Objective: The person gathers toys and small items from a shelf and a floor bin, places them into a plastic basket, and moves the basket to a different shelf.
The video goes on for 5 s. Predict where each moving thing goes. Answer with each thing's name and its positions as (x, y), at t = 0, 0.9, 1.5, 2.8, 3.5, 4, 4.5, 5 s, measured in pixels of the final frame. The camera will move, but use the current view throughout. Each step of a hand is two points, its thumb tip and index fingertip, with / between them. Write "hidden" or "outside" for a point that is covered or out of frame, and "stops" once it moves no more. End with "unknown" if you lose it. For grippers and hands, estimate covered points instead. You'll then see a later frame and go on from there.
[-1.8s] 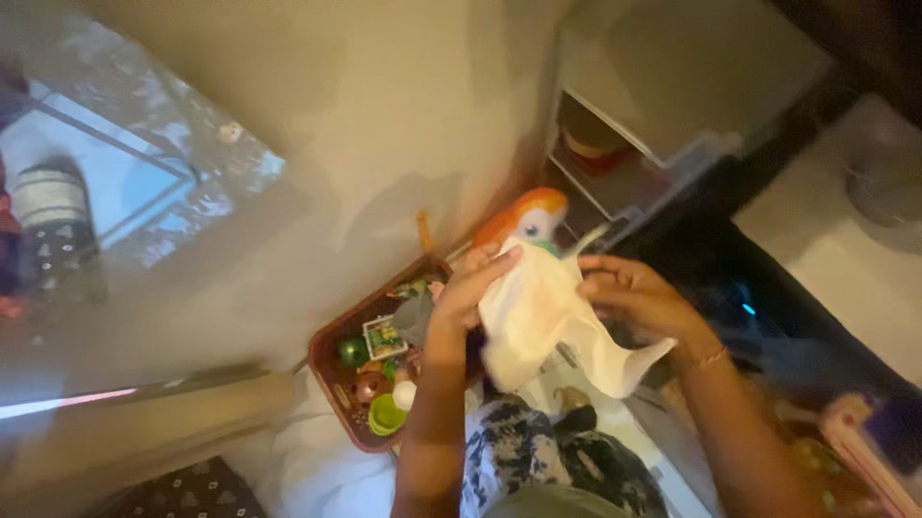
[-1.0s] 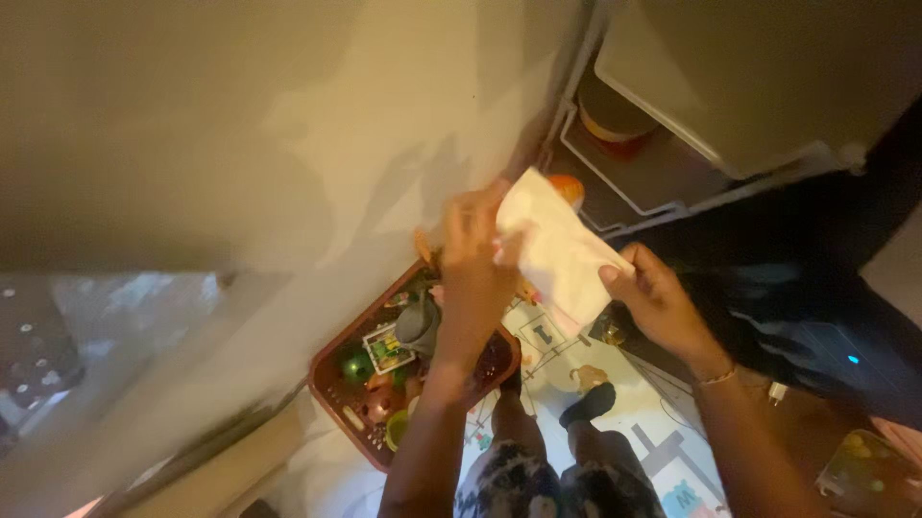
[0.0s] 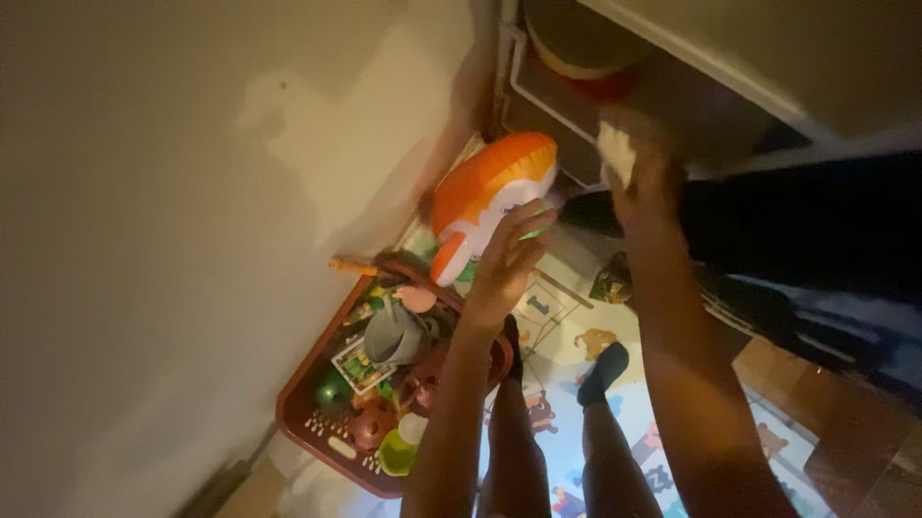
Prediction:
dark bottle with wide green cap: hidden hidden (894, 490) (894, 490) (877, 492) (865, 493) outside outside
bunch of dark pens: hidden hidden outside outside (883, 468) (871, 459) outside outside
left hand: (540, 246)/(535, 204) (873, 493)/(862, 473) (901, 431)/outside outside (823, 463)/(848, 455) (854, 499)/(890, 479) outside outside
right hand: (648, 134)/(637, 130) outside/(908, 487) outside (893, 496)/(885, 499) (825, 483)/(824, 486) (811, 474)/(810, 470) outside/(916, 499) outside

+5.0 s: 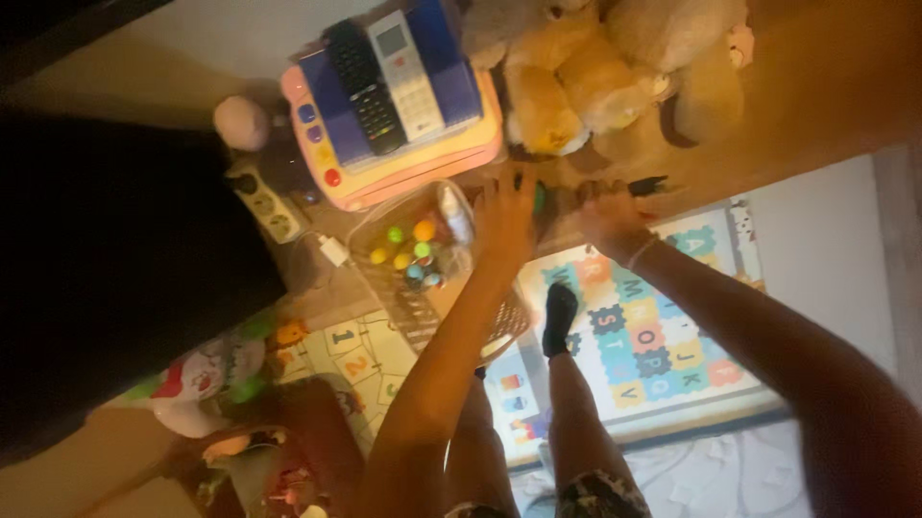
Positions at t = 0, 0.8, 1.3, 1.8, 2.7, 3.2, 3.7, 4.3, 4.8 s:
dark bottle with wide green cap: (539, 200) (527, 179) stops
clear plastic cup: (452, 262) (452, 262) (476, 264) (535, 262) (637, 197) stops
bunch of small blue bottles: (421, 273) (421, 273) (431, 275) (422, 299) (589, 201) (597, 203) stops
white nozzle bottle: (455, 214) (455, 214) (455, 214) (455, 214) (455, 214) (455, 214) (474, 208) (496, 200) (500, 200)
left hand: (524, 218)/(528, 171) (455, 290)/(414, 276) (449, 284)/(415, 271) (442, 318)/(408, 294) (574, 218)/(565, 186) (439, 256)/(368, 253) (457, 252)/(392, 227) (452, 236)/(378, 243) (440, 245)/(380, 238)
right hand: (584, 215)/(582, 203) (494, 271)/(496, 257) (486, 265)/(489, 262) (557, 264)/(556, 250) (652, 202)/(657, 202) (457, 256)/(458, 206) (445, 237)/(421, 213) (503, 198)/(509, 189) (467, 217)/(456, 190)

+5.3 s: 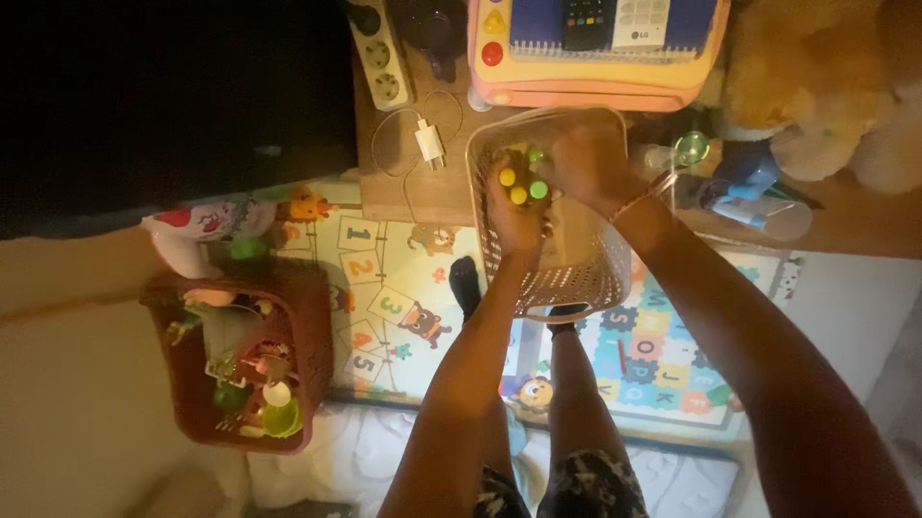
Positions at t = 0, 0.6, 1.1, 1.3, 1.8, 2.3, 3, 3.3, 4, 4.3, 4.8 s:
orange bottle: (572, 168) (583, 179) outside outside outside outside stops
yellow-label bottle with green cap: (534, 155) (569, 143) outside outside outside outside stops
pale green bottle with green cap: (537, 189) (520, 189) outside outside outside (918, 196) (897, 233) stops
slim bottle with yellow cap: (507, 177) (480, 188) outside outside outside outside stops
slim bottle with yellow cap: (519, 194) (498, 204) outside outside hidden hidden hidden hidden outside stops
small dropper bottle with red tip: hidden hidden hidden hidden hidden hidden (537, 232) (518, 233) (870, 266) outside outside
small dropper bottle with red tip: hidden hidden hidden hidden hidden hidden (536, 205) (532, 187) (895, 291) outside outside
left hand: (546, 191)/(505, 157) (535, 200)/(490, 170) outside outside outside outside (543, 243)/(527, 219) (528, 228)/(518, 221) (816, 281)/(813, 248) outside outside
right hand: (541, 160)/(544, 150) (607, 171)/(612, 136) outside outside outside outside (540, 209)/(546, 199) (536, 200)/(542, 189) (768, 293)/(760, 271) outside outside

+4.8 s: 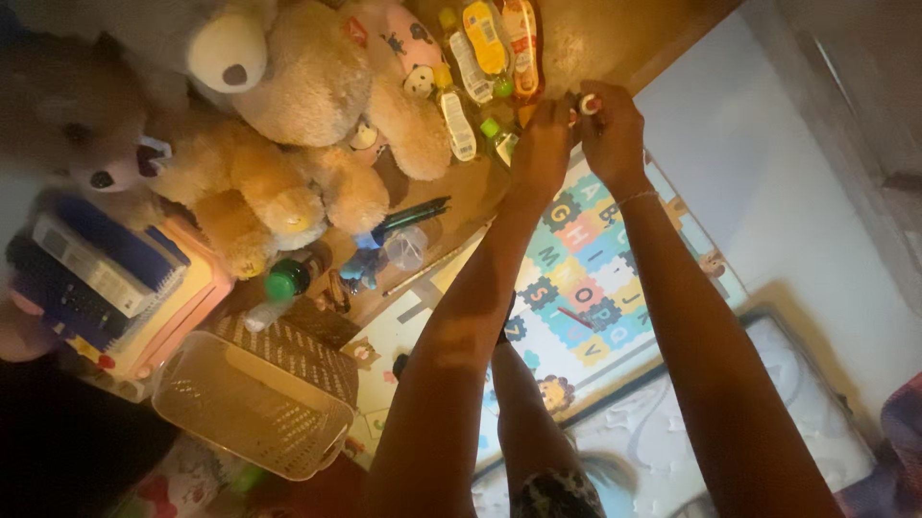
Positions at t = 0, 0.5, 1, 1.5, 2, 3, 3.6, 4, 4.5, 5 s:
beige perforated plastic basket: (255, 403) (255, 403) (282, 364) (362, 473) (488, 356) (554, 275) (549, 297) (507, 284) (520, 292) (501, 364)
red pencil: (575, 318) (575, 318) hidden hidden hidden hidden hidden (573, 314) (587, 295) (586, 345)
left hand: (576, 127)/(570, 104) (381, 353)/(369, 348) (290, 407)/(273, 395) (351, 486)/(350, 446) (425, 400)/(423, 387) (473, 358)/(472, 349) (543, 360)/(497, 335) (492, 344)/(481, 330) (496, 346)/(493, 337) (447, 402)/(442, 386)
right hand: (585, 109)/(587, 87) (409, 382)/(400, 369) (363, 376)/(345, 359) outside/(406, 490) (555, 345)/(552, 336) (596, 284)/(583, 272) (538, 360)/(528, 341) (584, 316)/(577, 314) (582, 304)/(584, 305) (565, 346)/(571, 341)

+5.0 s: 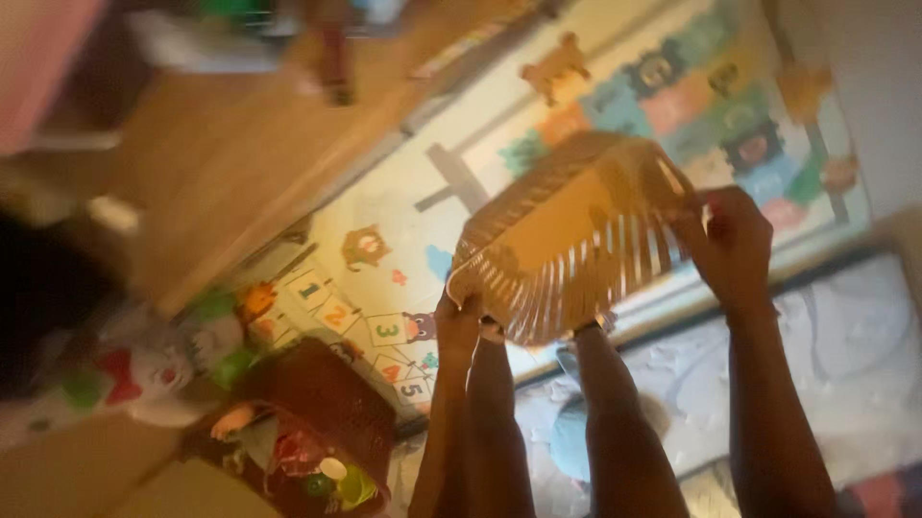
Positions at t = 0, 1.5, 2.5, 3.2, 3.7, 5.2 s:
beige perforated plastic basket: (569, 237) (137, 199) stops
red pencil: (707, 220) outside outside (81, 124) (145, 214) hidden
pale green bottle with green cap: outside outside outside (31, 151) (119, 221) (91, 228)
slim bottle with yellow cap: hidden outside outside outside (121, 186) (64, 210)
left hand: (478, 290)/(473, 271) (442, 82)/(443, 43) outside (53, 204)/(3, 171) (145, 201)/(113, 160) outside
right hand: (681, 213)/(691, 207) outside outside (98, 169)/(35, 117) (146, 221)/(124, 196) outside

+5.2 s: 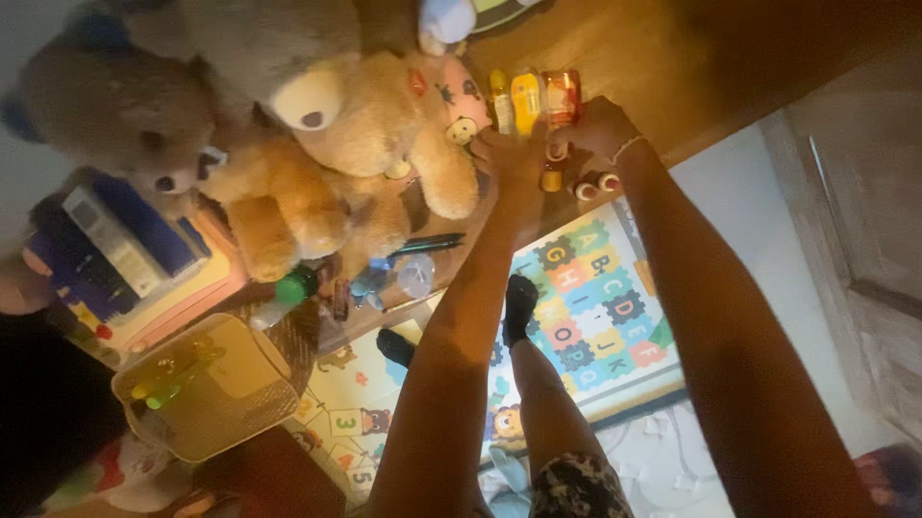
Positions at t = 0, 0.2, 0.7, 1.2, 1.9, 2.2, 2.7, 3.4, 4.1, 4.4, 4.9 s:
red pencil: hidden hidden hidden hidden (217, 391) (218, 391) (199, 475) (253, 392) (284, 355) (258, 379) (254, 383)
orange bottle: (562, 108) (552, 113) (519, 178) (176, 482) (192, 403) (186, 398) (184, 405) stops
yellow-label bottle with green cap: (526, 101) (518, 104) (488, 168) (234, 391) (179, 478) (187, 475) (166, 484) (219, 402) (270, 396) hidden hidden
slim bottle with yellow cap: (501, 105) (500, 102) hidden hidden (182, 458) (186, 455) (159, 465) (183, 454) (230, 401) (201, 416) (200, 416)
left hand: (540, 131)/(498, 133) (540, 123)/(494, 132) (502, 191)/(514, 186) (273, 398)/(281, 362) (221, 465)/(204, 440) (228, 466)/(213, 436) (221, 480)/(193, 444) (215, 443)/(198, 428) (252, 400)/(230, 389) (228, 415)/(198, 403) (240, 417)/(198, 407)
right hand: (555, 137)/(575, 135) (544, 132)/(551, 140) (529, 188)/(540, 143) (200, 494)/(182, 446) (210, 402)/(197, 381) (209, 399)/(202, 373) (183, 506)/(195, 474) (231, 411)/(245, 374) (270, 374)/(293, 366) (241, 399)/(266, 395) (242, 410)/(260, 398)

